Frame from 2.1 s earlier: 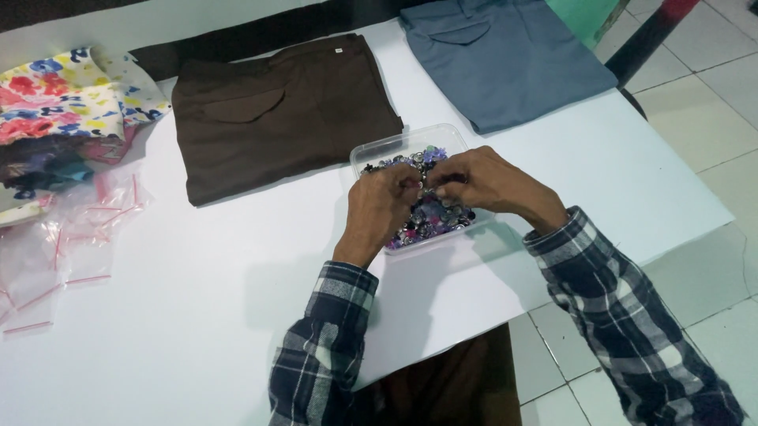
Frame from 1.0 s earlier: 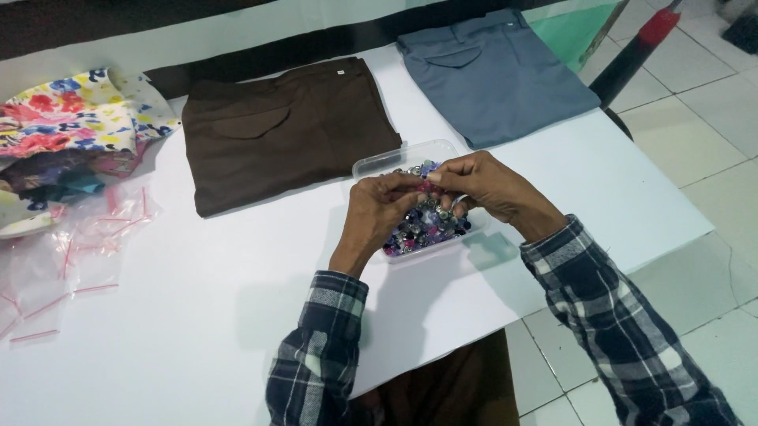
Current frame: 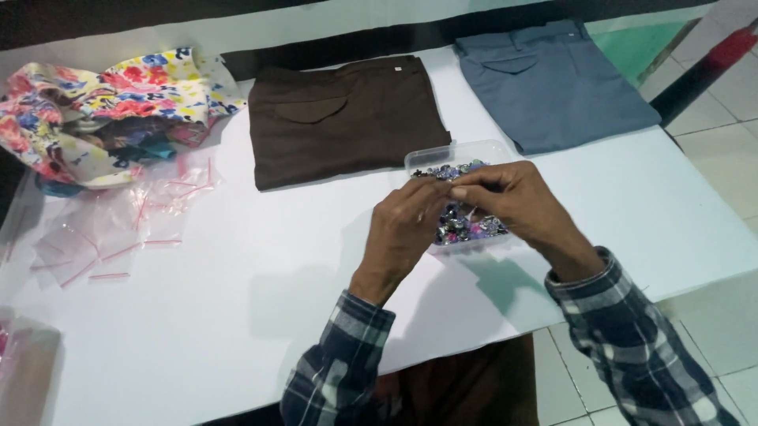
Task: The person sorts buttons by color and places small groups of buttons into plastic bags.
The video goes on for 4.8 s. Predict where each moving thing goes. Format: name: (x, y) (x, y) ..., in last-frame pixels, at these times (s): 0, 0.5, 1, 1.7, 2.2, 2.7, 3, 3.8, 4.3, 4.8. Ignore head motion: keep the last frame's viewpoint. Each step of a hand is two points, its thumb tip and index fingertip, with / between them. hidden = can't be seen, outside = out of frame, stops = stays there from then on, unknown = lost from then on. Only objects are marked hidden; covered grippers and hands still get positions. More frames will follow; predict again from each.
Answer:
bunch of three pink buttons: (414, 203) (362, 217) (314, 231) stops
small pink button: hidden hidden hidden hidden hidden (463, 193) (405, 216) (310, 227) stops
small pink button: hidden hidden hidden hidden hidden (474, 192) (425, 216) (325, 235) stops
left hand: (447, 198)/(455, 187) (314, 242)/(315, 234) (320, 240)/(303, 218) (444, 220)/(447, 213) (453, 211)/(464, 207) (460, 199)/(470, 184) (407, 225)/(410, 210) (311, 238)/(295, 225) (458, 237)/(463, 225) (448, 207)/(454, 205)
right hand: (450, 194)/(444, 183) (325, 238)/(318, 235) (342, 243)/(327, 223) (476, 207)/(470, 206) (484, 225)/(471, 225) (481, 200)/(474, 183) (430, 229)/(425, 211) (331, 240)/(327, 223) (500, 233)/(480, 239) (489, 215)/(476, 213)

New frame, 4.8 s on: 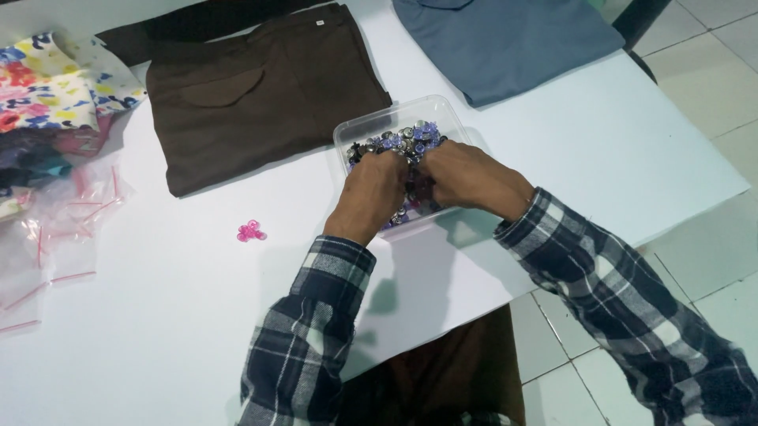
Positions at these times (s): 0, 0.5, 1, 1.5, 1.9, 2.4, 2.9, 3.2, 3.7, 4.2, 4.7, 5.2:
small pink button: hidden hidden hidden hidden (387, 176) (388, 177) (388, 177) (388, 177) (254, 288) (238, 249) (248, 249) (244, 250)
small pink button: hidden hidden hidden hidden hidden hidden hidden (403, 173) (288, 277) (263, 248) stops
left hand: (395, 185)/(403, 181) (385, 179)/(400, 175) (410, 199)/(407, 195) (409, 182)/(417, 185) (392, 191)/(386, 168) (390, 190)/(401, 182) (391, 191)/(401, 178) (392, 187)/(392, 172) (263, 284)/(253, 281) (255, 260)/(234, 247) stops
right hand: (440, 188)/(427, 188) (423, 191)/(416, 189) (430, 183)/(425, 178) (433, 167)/(422, 159) (412, 183)/(402, 160) (434, 173)/(428, 175) (417, 174)/(408, 167) (407, 178)/(397, 163) (285, 281)/(278, 271) (257, 255)/(259, 239) (259, 251)/(259, 229) (259, 253)/(260, 231)

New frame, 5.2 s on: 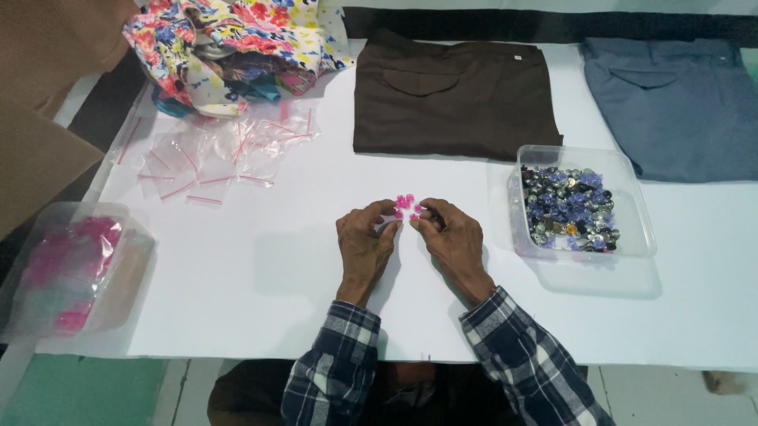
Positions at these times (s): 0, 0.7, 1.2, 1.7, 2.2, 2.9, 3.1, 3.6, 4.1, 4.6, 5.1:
small pink button: hidden hidden hidden hidden hidden hidden hidden hidden hidden (431, 232) (398, 224)
small pink button: hidden hidden hidden hidden hidden hidden hidden hidden (614, 175) (456, 241) (408, 223)
left hand: (397, 223)/(394, 205) (397, 225)/(392, 204) (400, 224)/(396, 209) (560, 222)/(574, 215) (551, 221)/(549, 219) (558, 208)/(569, 201) (561, 212)/(572, 206) (566, 231)/(565, 226) (595, 212)/(603, 212) (432, 235)/(434, 228) (398, 230)/(396, 218)
right hand: (413, 221)/(421, 204) (414, 221)/(423, 202) (422, 229)/(428, 211) (597, 221)/(585, 205) (589, 230)/(583, 225) (587, 234)/(575, 227) (589, 228)/(576, 223) (607, 215)/(591, 215) (645, 178)/(633, 166) (466, 250)/(463, 241) (410, 228)/(410, 217)

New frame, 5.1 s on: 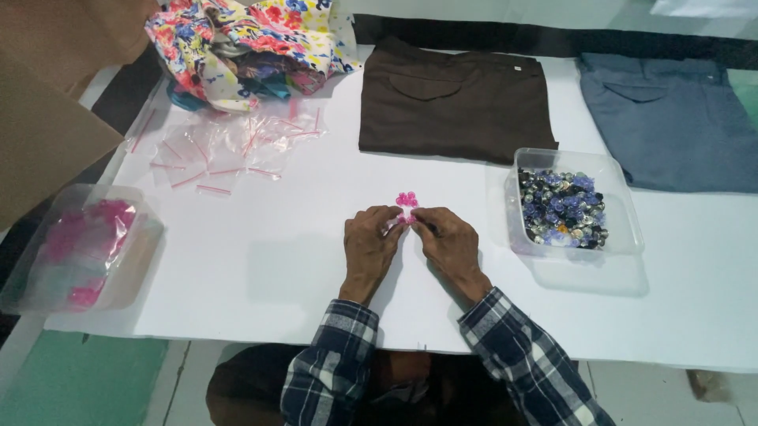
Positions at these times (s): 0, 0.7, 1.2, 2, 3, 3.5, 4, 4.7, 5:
small clear zip bag: hidden hidden hidden (262, 169) (369, 181) (434, 196) (429, 199) (421, 206) (426, 209)
left hand: (402, 224)/(400, 213) (401, 220)/(398, 208) (358, 213)/(358, 199) (259, 191)/(254, 161) (366, 196)/(352, 185) (425, 209)/(410, 198) (416, 208)/(409, 203) (395, 203)/(397, 197) (443, 206)/(427, 181)
right hand: (414, 222)/(415, 212) (411, 222)/(415, 209) (395, 220)/(398, 216) (269, 190)/(266, 176) (389, 172)/(379, 170) (451, 187)/(440, 188) (449, 190)/(443, 186) (442, 206)/(443, 203) (439, 208)/(441, 205)

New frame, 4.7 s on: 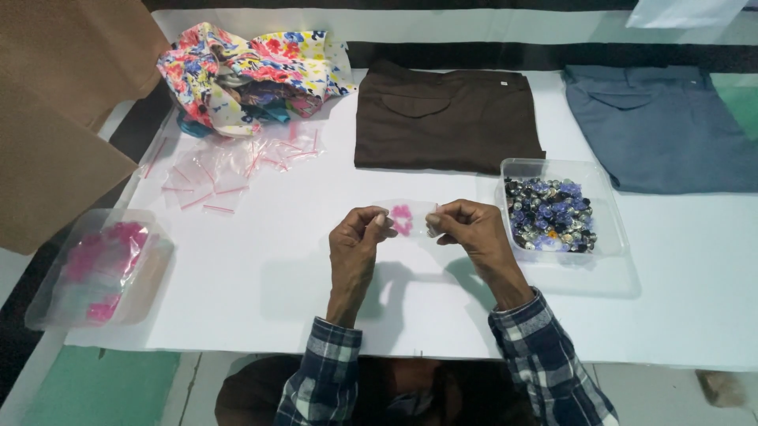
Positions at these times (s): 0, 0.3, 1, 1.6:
small clear zip bag: (409, 219) (413, 221) (397, 209) (391, 215)
left hand: (384, 217)/(386, 211) (426, 218)/(410, 196) (396, 222)/(399, 217) (391, 226)/(396, 218)
right hand: (428, 218)/(430, 215) (425, 220)/(426, 217) (393, 212)/(398, 198) (394, 212)/(387, 206)

